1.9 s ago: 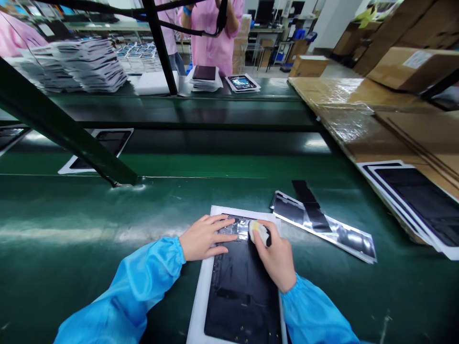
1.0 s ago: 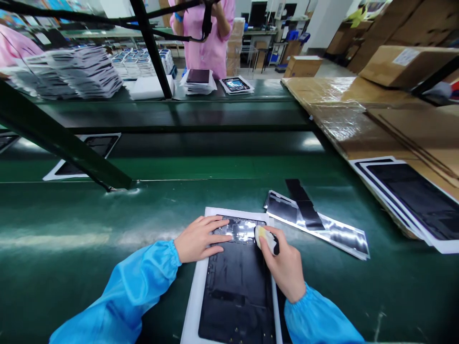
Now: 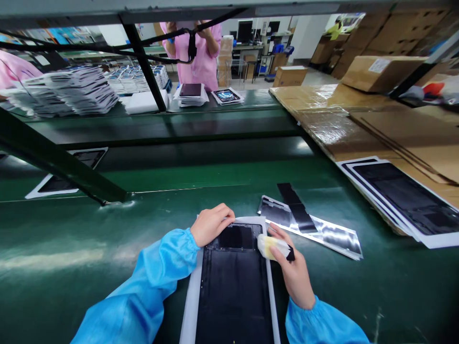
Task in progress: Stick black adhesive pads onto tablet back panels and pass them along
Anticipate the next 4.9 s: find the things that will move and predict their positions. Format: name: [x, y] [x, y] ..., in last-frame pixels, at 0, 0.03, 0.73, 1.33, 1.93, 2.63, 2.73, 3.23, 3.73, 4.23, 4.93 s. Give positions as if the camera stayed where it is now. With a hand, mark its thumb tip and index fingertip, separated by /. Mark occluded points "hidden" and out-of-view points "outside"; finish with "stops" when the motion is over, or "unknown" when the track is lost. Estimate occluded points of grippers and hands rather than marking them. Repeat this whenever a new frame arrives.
yellow-white wiping pad: [273, 247] [273, 248] [291, 257] [308, 266] [297, 265] [327, 278] [346, 285] [266, 265] [282, 246] [263, 242] [261, 244]
black tablet back panel on white sheet: [234, 285] [234, 285] [234, 236] [217, 160] [204, 166] stops
black adhesive pad: [301, 214] [301, 214] [301, 214] [301, 214] [312, 237] [291, 221] [297, 248] [250, 250] [239, 236] [237, 242] [237, 243]
left hand: [232, 218]/[232, 222] [233, 219]/[232, 222] [214, 219]/[216, 212] [234, 169]/[232, 161] [307, 254]/[307, 228] [283, 219]/[289, 217] [274, 236]/[285, 233] [234, 249]/[246, 239] [226, 231]/[228, 231] [226, 236]/[229, 234] [226, 235]/[229, 234]

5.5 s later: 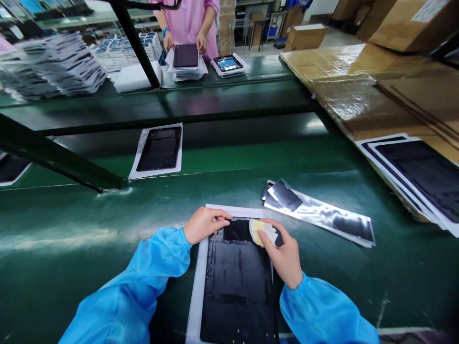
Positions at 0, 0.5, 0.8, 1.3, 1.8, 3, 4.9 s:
yellow-white wiping pad: [263, 232] [260, 233] [260, 233] [259, 233] [260, 233] [263, 231] [289, 233]
black tablet back panel on white sheet: [239, 282] [239, 282] [239, 282] [239, 282] [239, 282] [239, 282] [259, 243]
left hand: [227, 222]/[231, 221] [227, 222]/[231, 221] [227, 224]/[231, 220] [227, 226]/[231, 220] [227, 228]/[231, 221] [218, 246]/[229, 235] [220, 230]/[221, 215]
right hand: [261, 230]/[260, 222] [258, 232]/[257, 224] [258, 232]/[257, 224] [258, 232]/[257, 225] [259, 232]/[257, 225] [257, 227]/[255, 221] [295, 233]/[282, 220]

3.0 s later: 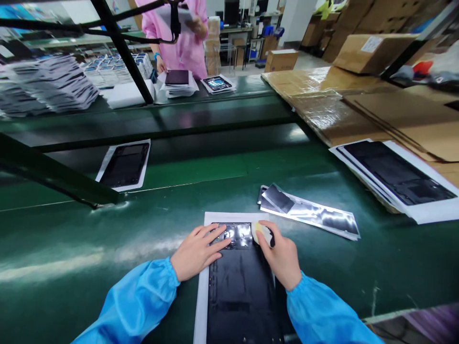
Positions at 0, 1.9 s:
yellow-white wiping pad: [262, 233] [285, 233]
black tablet back panel on white sheet: [242, 285] [257, 243]
left hand: [220, 253]/[230, 241] [220, 236]/[220, 222]
right hand: [255, 230]/[253, 225] [290, 231]/[277, 221]

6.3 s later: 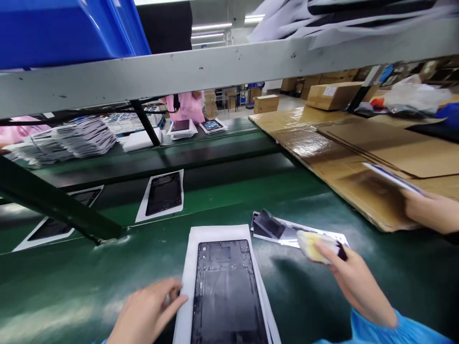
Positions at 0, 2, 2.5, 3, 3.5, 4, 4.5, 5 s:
yellow-white wiping pad: [319, 247] hidden hidden hidden [257, 252] [251, 255] stops
black adhesive pad: hidden [242, 268] [229, 254] [219, 243] [226, 253] stops
left hand: [188, 286]/[193, 285] [240, 281]/[245, 255] unknown

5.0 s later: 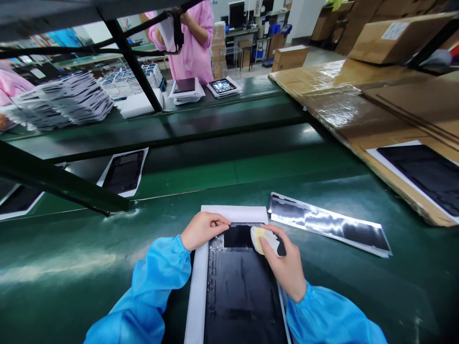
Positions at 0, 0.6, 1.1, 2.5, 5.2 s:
yellow-white wiping pad: [266, 241] [264, 240] [263, 240] [239, 235] hidden
black tablet back panel on white sheet: [242, 289] [242, 289] [242, 289] [242, 289] [229, 261]
left hand: [227, 227]/[229, 226] [226, 227]/[229, 227] [227, 231]/[229, 227] [224, 258]/[232, 241] [248, 214]/[245, 214]
right hand: [263, 237]/[262, 230] [261, 237]/[260, 230] [259, 238]/[258, 230] [241, 234]/[237, 225] unknown

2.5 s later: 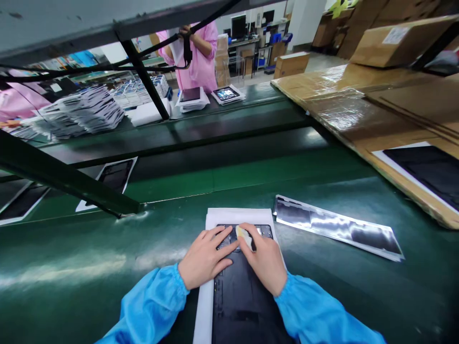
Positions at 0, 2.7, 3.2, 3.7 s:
yellow-white wiping pad: [245, 237] hidden hidden [330, 267]
black tablet back panel on white sheet: [247, 290] [236, 260] [254, 255] [207, 168]
left hand: [230, 260]/[239, 243] [253, 216]/[250, 217] [241, 229]/[229, 197] [193, 167]/[192, 169]

